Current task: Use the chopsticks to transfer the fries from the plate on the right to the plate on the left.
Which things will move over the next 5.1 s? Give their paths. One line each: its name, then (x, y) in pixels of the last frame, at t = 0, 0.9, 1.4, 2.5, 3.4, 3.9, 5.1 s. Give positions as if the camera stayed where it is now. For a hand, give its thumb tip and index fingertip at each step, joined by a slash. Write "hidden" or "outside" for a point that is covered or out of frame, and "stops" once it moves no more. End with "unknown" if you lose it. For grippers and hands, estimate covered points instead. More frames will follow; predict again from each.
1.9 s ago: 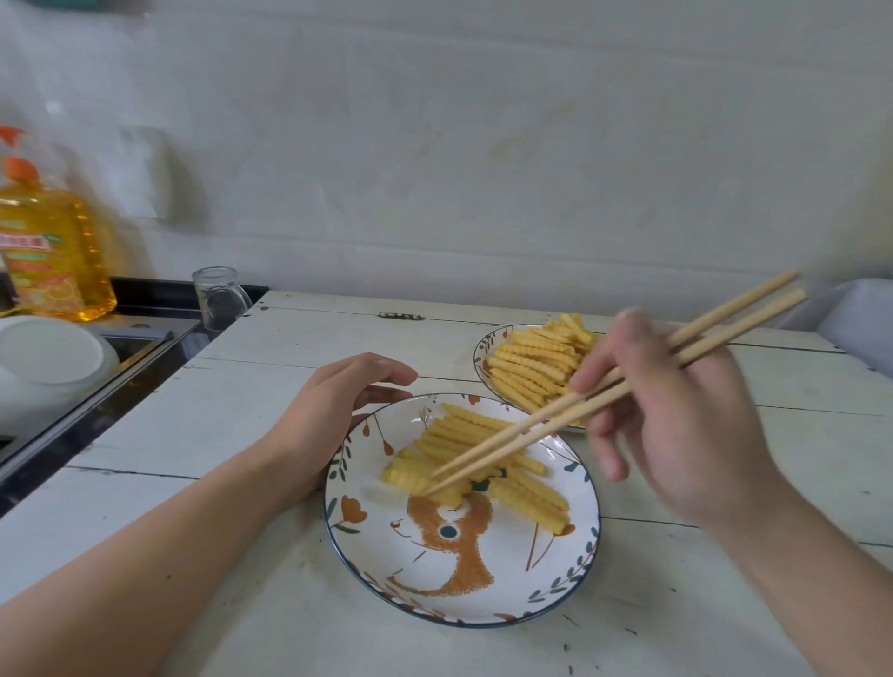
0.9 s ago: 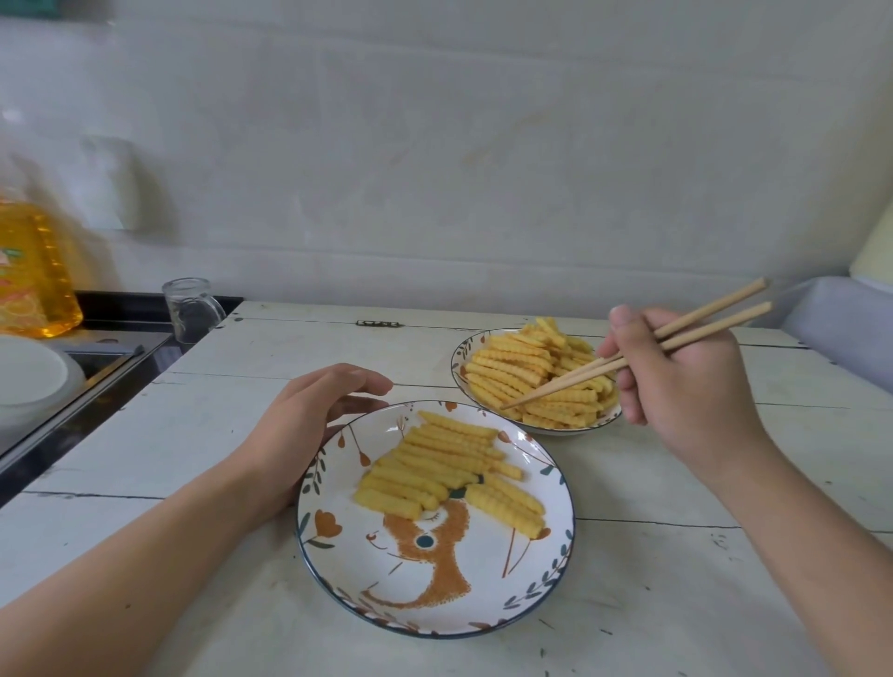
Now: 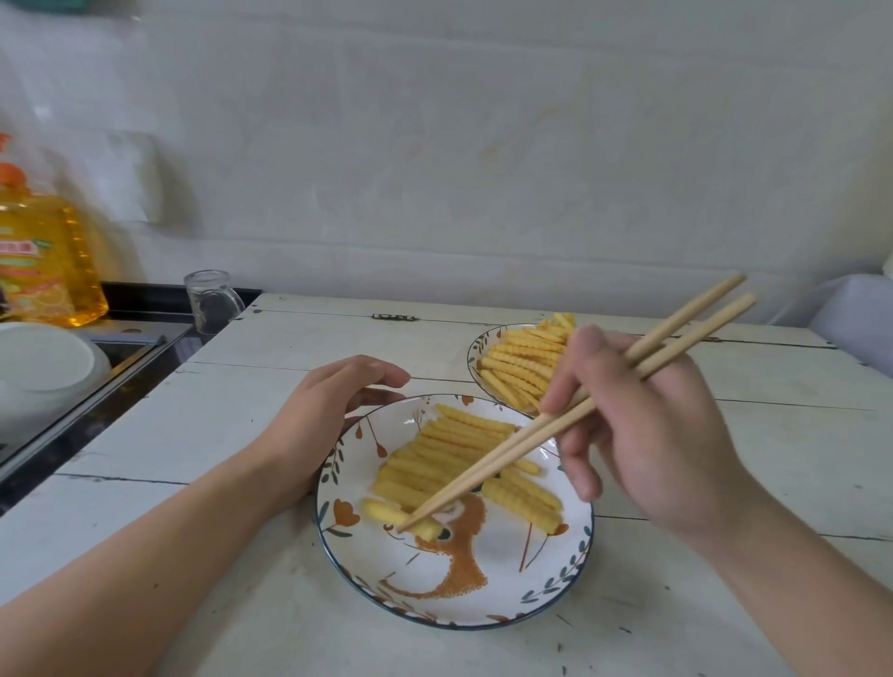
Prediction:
pair of wooden chopsticks: (575, 406) (637, 350) (639, 357) (654, 349) (602, 390) (667, 338) (699, 323)
crinkle-cut fry: (498, 389) (503, 389) (442, 453) (402, 528) stops
crinkle-cut fry: hidden hidden hidden (513, 391) (421, 516) (397, 548) (397, 548)
right hand: (564, 323)/(552, 417) (624, 305)/(606, 348) (663, 274)/(620, 354) (645, 304)/(620, 348) (638, 287)/(593, 383) (650, 277)/(636, 340) (744, 258)/(671, 321)

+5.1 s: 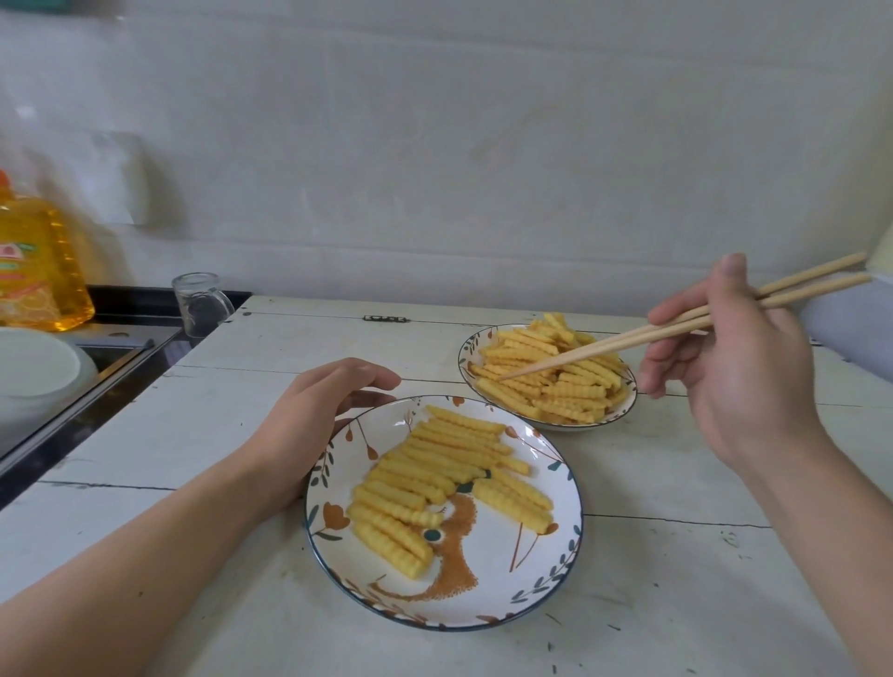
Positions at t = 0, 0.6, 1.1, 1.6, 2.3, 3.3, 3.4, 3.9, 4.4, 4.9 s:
pair of wooden chopsticks: (684, 322) (629, 355) (640, 342) (657, 335) (627, 350) (607, 358) (609, 357) (620, 356) (664, 329) (615, 362)
crinkle-cut fry: (507, 396) (508, 398) (475, 399) (458, 428) (458, 428) (458, 428) (458, 428) (458, 428) (458, 428) hidden
crinkle-cut fry: hidden hidden hidden hidden (495, 396) (466, 416) stops
crinkle-cut fry: hidden hidden hidden hidden (495, 379) (495, 379) (495, 379) (495, 381) (475, 377) (451, 442)
right hand: (727, 257)/(657, 321) (627, 304)/(600, 360) (666, 278)/(621, 340) (652, 287)/(626, 333) (638, 299)/(604, 353) (618, 307)/(586, 358) (620, 305)/(588, 358) (620, 315)/(592, 352) (704, 260)/(637, 327) (605, 310)/(583, 367)

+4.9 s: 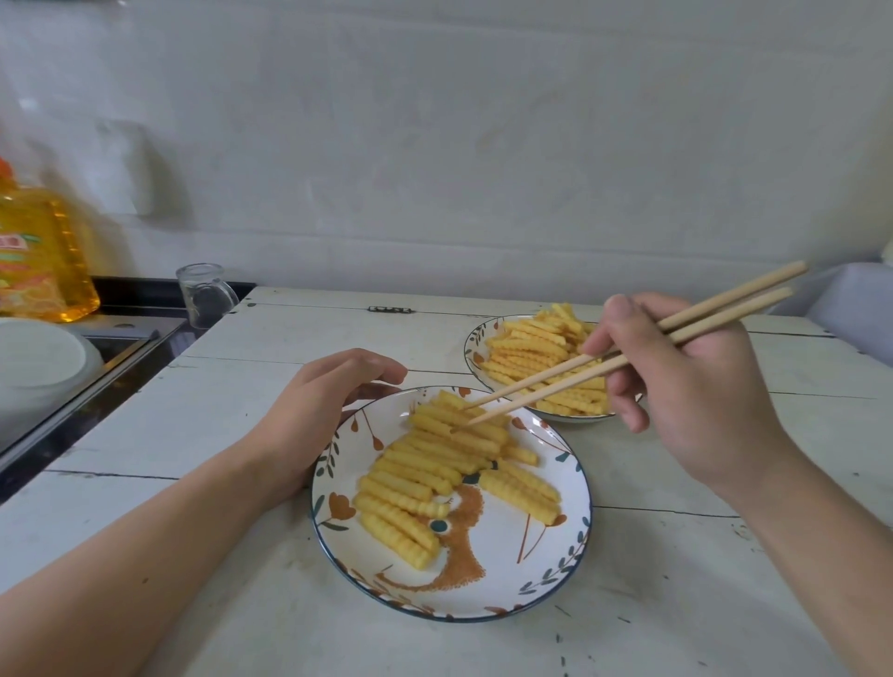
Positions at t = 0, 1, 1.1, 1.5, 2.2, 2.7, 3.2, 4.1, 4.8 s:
pair of wooden chopsticks: (628, 350) (630, 344) (649, 334) (651, 336) (684, 321) (637, 361) (626, 360) (624, 357) (678, 330)
crinkle-cut fry: hidden (509, 374) (515, 372) (517, 375) (494, 367) (444, 442) stops
right hand: (618, 297)/(594, 356) (638, 293)/(597, 340) (667, 283)/(615, 333) (671, 285)/(620, 334) (752, 249)/(657, 317) (657, 282)/(588, 377) (641, 284)/(575, 363) (657, 283)/(579, 366) (678, 273)/(642, 324)

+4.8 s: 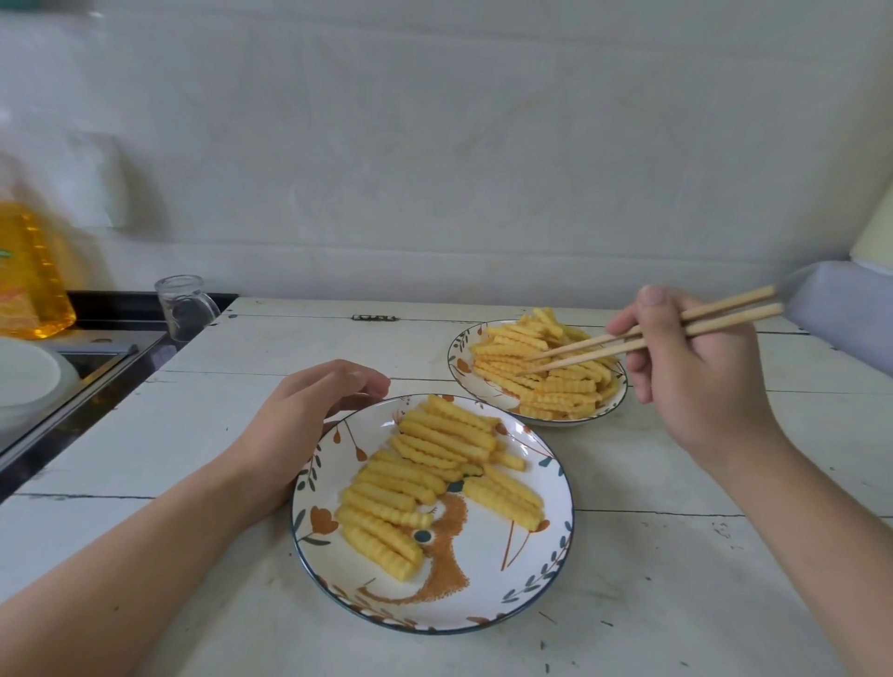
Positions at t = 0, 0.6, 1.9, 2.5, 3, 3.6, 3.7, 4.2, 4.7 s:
pair of wooden chopsticks: (652, 334) (655, 331) (693, 309) (663, 326) (624, 345) (605, 365) (586, 374) (677, 316) (651, 333)
crinkle-cut fry: (505, 352) (495, 357) (412, 463) stops
crinkle-cut fry: hidden hidden (518, 337) (521, 338) (435, 416) (397, 472) stops
right hand: (650, 278)/(617, 328) (673, 263)/(617, 324) (719, 246)/(653, 303) (676, 276)/(627, 323) (688, 258)/(619, 334) (628, 293)/(566, 381) (607, 302)/(548, 389) (700, 263)/(647, 308) (660, 275)/(616, 324)

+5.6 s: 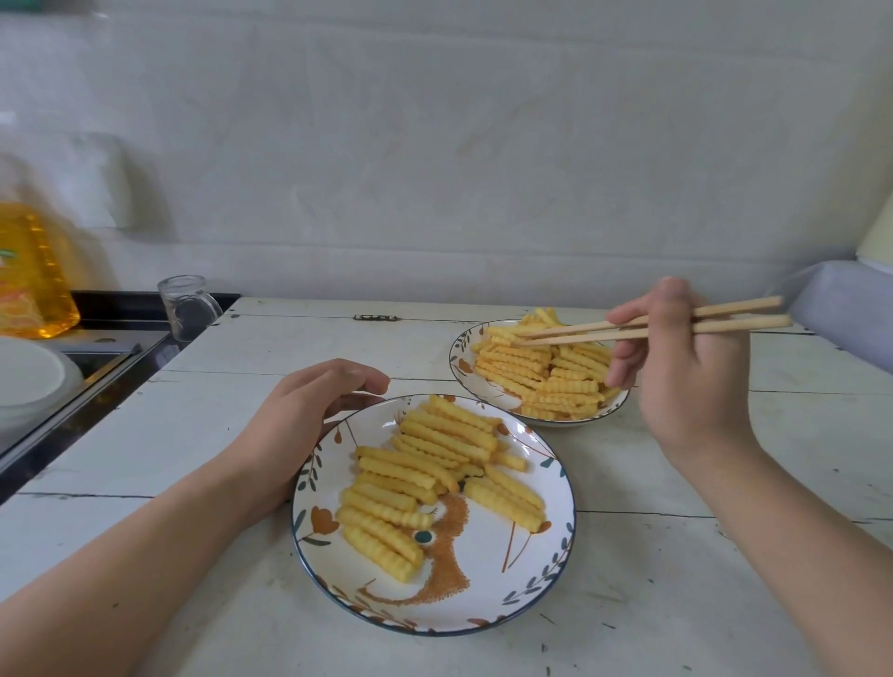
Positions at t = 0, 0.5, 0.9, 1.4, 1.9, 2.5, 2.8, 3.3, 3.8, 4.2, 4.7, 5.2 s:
pair of wooden chopsticks: (652, 327) (555, 389) (672, 313) (621, 355) (645, 339) (611, 356) (679, 320) (545, 390) (657, 322) (627, 346) (635, 337) (675, 317)
crinkle-cut fry: (520, 341) (389, 484) (391, 482) (391, 482) (391, 482) (391, 482) (391, 482) hidden hidden hidden hidden hidden
crinkle-cut fry: hidden hidden hidden (519, 356) (518, 356) (518, 358) (520, 345) (389, 495) stops
right hand: (679, 269)/(616, 317) (585, 311)/(526, 396) (684, 257)/(642, 311) (612, 310)/(584, 349) (655, 286)/(614, 333) (612, 302)/(583, 346) (728, 263)/(659, 316) (584, 307)/(535, 385) (674, 267)/(634, 317) (624, 293)/(598, 338) (638, 289)/(606, 328) (720, 255)/(651, 311)

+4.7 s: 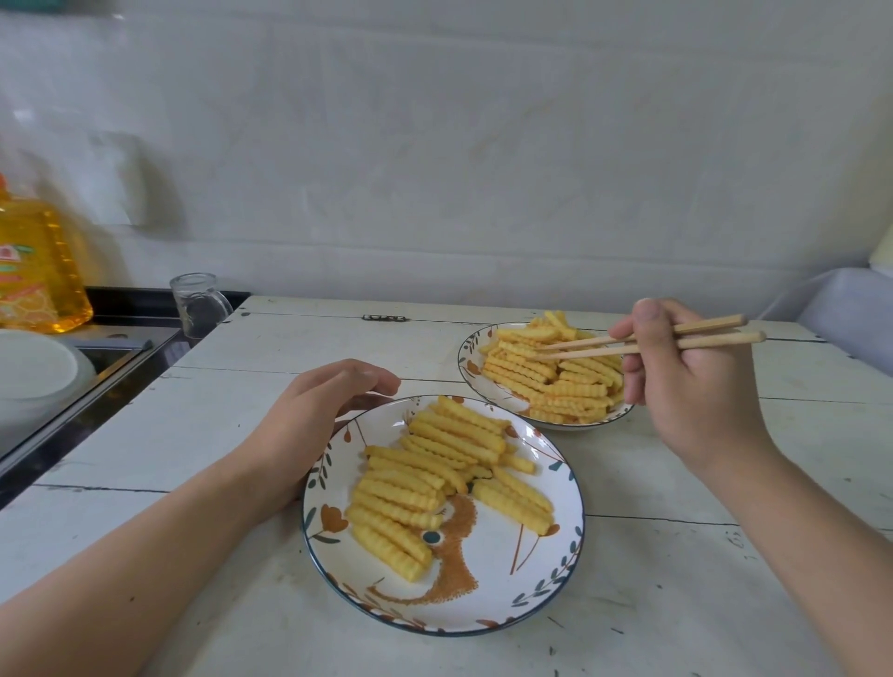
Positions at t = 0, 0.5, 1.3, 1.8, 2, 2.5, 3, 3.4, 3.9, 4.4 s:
pair of wooden chopsticks: (647, 342) (688, 322) (621, 362) (612, 359) (658, 335) (647, 344) (651, 339) (598, 371) (613, 363) (611, 365)
crinkle-cut fry: (530, 352) (526, 344) (456, 445) (465, 432) (463, 432) (463, 432) hidden hidden hidden hidden
crinkle-cut fry: hidden hidden hidden hidden hidden (531, 365) (462, 411) (436, 444) stops
right hand: (652, 293)/(617, 332) (735, 261)/(664, 316) (664, 277)/(597, 350) (643, 290)/(594, 360) (686, 258)/(635, 325) (651, 291)/(620, 337) (716, 250)/(638, 332) (613, 306)/(566, 372) (630, 295)/(583, 361) (624, 306)/(579, 367)

